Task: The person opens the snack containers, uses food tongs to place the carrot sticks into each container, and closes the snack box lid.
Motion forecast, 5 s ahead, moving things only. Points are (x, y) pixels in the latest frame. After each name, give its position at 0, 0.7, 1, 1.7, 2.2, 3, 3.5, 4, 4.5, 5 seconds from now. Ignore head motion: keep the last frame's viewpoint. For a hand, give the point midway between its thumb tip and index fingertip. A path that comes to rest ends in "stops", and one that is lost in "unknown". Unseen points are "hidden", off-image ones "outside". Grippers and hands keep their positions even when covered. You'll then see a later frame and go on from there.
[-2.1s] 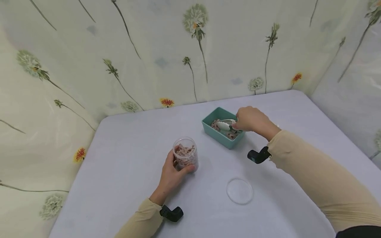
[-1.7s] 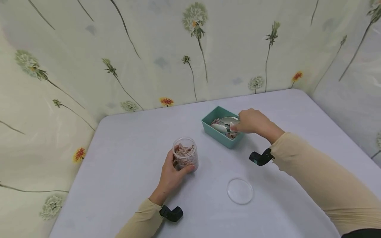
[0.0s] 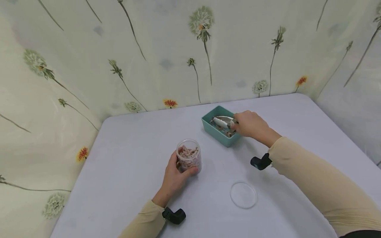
metal food tongs with white tips: (230, 124) (239, 123) (240, 122) (224, 129) (219, 142) (218, 145) (238, 122) (229, 128) (226, 128) (225, 127)
right hand: (239, 125) (247, 124) (248, 123) (235, 128) (226, 141) (225, 142) (246, 122) (241, 129) (238, 131) (236, 133)

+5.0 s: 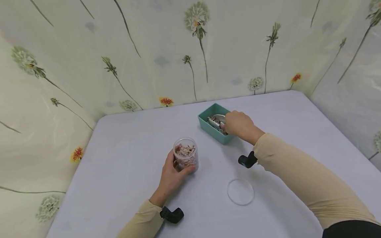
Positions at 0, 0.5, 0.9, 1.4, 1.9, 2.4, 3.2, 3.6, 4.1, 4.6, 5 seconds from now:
metal food tongs with white tips: (221, 124) (227, 122) (236, 120) (237, 121) (232, 122) (222, 129) (215, 141) (215, 141) (223, 128) (255, 119) (267, 124)
right hand: (232, 129) (237, 125) (244, 119) (246, 120) (241, 119) (229, 129) (222, 137) (222, 137) (230, 126) (259, 117) (270, 123)

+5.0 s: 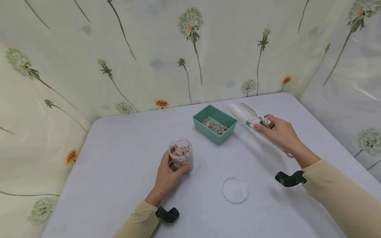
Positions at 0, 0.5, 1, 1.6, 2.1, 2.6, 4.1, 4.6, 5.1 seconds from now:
metal food tongs with white tips: (258, 124) (235, 120) (229, 122) (221, 124) (221, 123) (224, 122) (228, 120) (229, 119) (222, 121)
right hand: (262, 123) (242, 116) (236, 119) (231, 123) (231, 127) (233, 124) (235, 118) (236, 118) (230, 120)

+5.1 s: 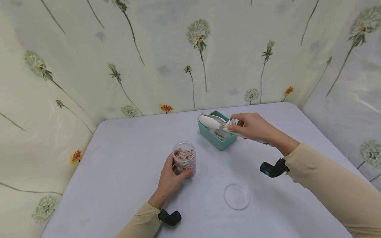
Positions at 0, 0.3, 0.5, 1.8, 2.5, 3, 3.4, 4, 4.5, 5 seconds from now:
metal food tongs with white tips: (226, 126) (221, 130) (217, 133) (211, 148) (212, 145) (222, 141) (260, 136) (286, 142) (286, 146) (280, 143)
right hand: (234, 126) (229, 130) (225, 133) (218, 149) (220, 143) (228, 140) (263, 135) (291, 142) (292, 147) (286, 142)

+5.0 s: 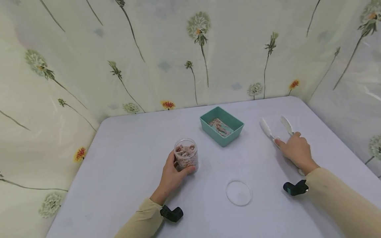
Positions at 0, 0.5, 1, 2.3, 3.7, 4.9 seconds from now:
clear round plastic lid: (239, 193) (239, 193) (239, 193) (208, 141) (186, 148) (185, 150)
right hand: (290, 138) (290, 132) (238, 175) (210, 144) (190, 148) (187, 148)

